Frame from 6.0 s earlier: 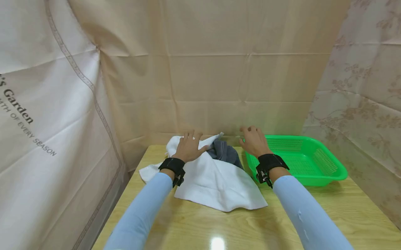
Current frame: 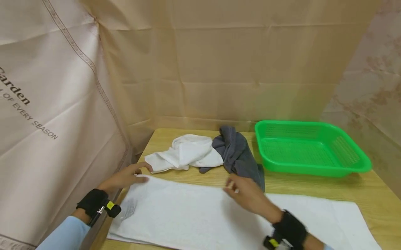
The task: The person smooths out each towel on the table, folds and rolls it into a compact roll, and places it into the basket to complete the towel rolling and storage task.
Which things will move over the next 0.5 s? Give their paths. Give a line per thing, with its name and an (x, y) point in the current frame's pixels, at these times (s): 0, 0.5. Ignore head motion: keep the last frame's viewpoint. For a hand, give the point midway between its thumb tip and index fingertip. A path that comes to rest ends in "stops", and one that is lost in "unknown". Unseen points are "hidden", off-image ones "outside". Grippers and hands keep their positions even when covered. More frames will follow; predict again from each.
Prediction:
large white towel: (232, 219) (253, 214)
left hand: (151, 176) (166, 171)
right hand: (225, 190) (166, 182)

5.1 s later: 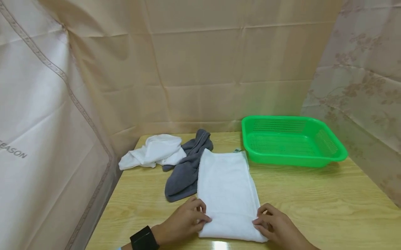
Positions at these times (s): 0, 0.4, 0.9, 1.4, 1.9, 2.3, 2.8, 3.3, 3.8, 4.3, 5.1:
left hand: (210, 222) (210, 234) (211, 217) (211, 210) (213, 216) (213, 214) (215, 209) (215, 209) (214, 213) (215, 210) (216, 215)
right hand: (253, 225) (252, 233) (257, 222) (256, 215) (251, 221) (257, 217) (260, 208) (258, 213) (257, 214) (261, 212) (256, 217)

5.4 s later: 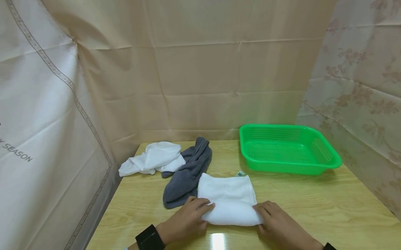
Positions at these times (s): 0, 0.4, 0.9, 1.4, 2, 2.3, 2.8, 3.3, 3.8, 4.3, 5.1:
left hand: (212, 214) (213, 208) (214, 208) (213, 211) (214, 204) (214, 204) (212, 206) (214, 201) (219, 206) stops
right hand: (256, 215) (256, 212) (256, 210) (254, 213) (254, 207) (253, 201) (249, 207) (247, 204) (248, 198) (242, 206) (239, 203)

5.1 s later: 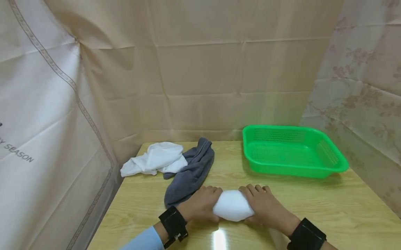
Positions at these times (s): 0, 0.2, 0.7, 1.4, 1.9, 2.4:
large white towel: (232, 205) (231, 205) (231, 205) (236, 183) (269, 140) (267, 138)
left hand: (221, 207) (222, 205) (221, 209) (222, 171) (255, 163) (260, 169)
right hand: (242, 206) (240, 204) (241, 208) (249, 186) (278, 144) (273, 138)

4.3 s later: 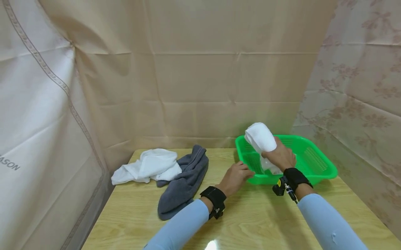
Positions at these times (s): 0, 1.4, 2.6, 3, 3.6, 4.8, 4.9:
large white towel: (263, 144) (256, 147) (253, 150) (248, 147) (254, 152) stops
dark gray towel: (185, 181) (185, 181) (185, 181) (188, 184) (193, 194) (227, 202) hidden
left hand: (255, 176) (255, 176) (251, 175) (195, 175) (198, 180) (196, 192) unknown
right hand: (268, 145) (263, 149) (256, 154) (245, 151) (204, 183) (246, 175) unknown

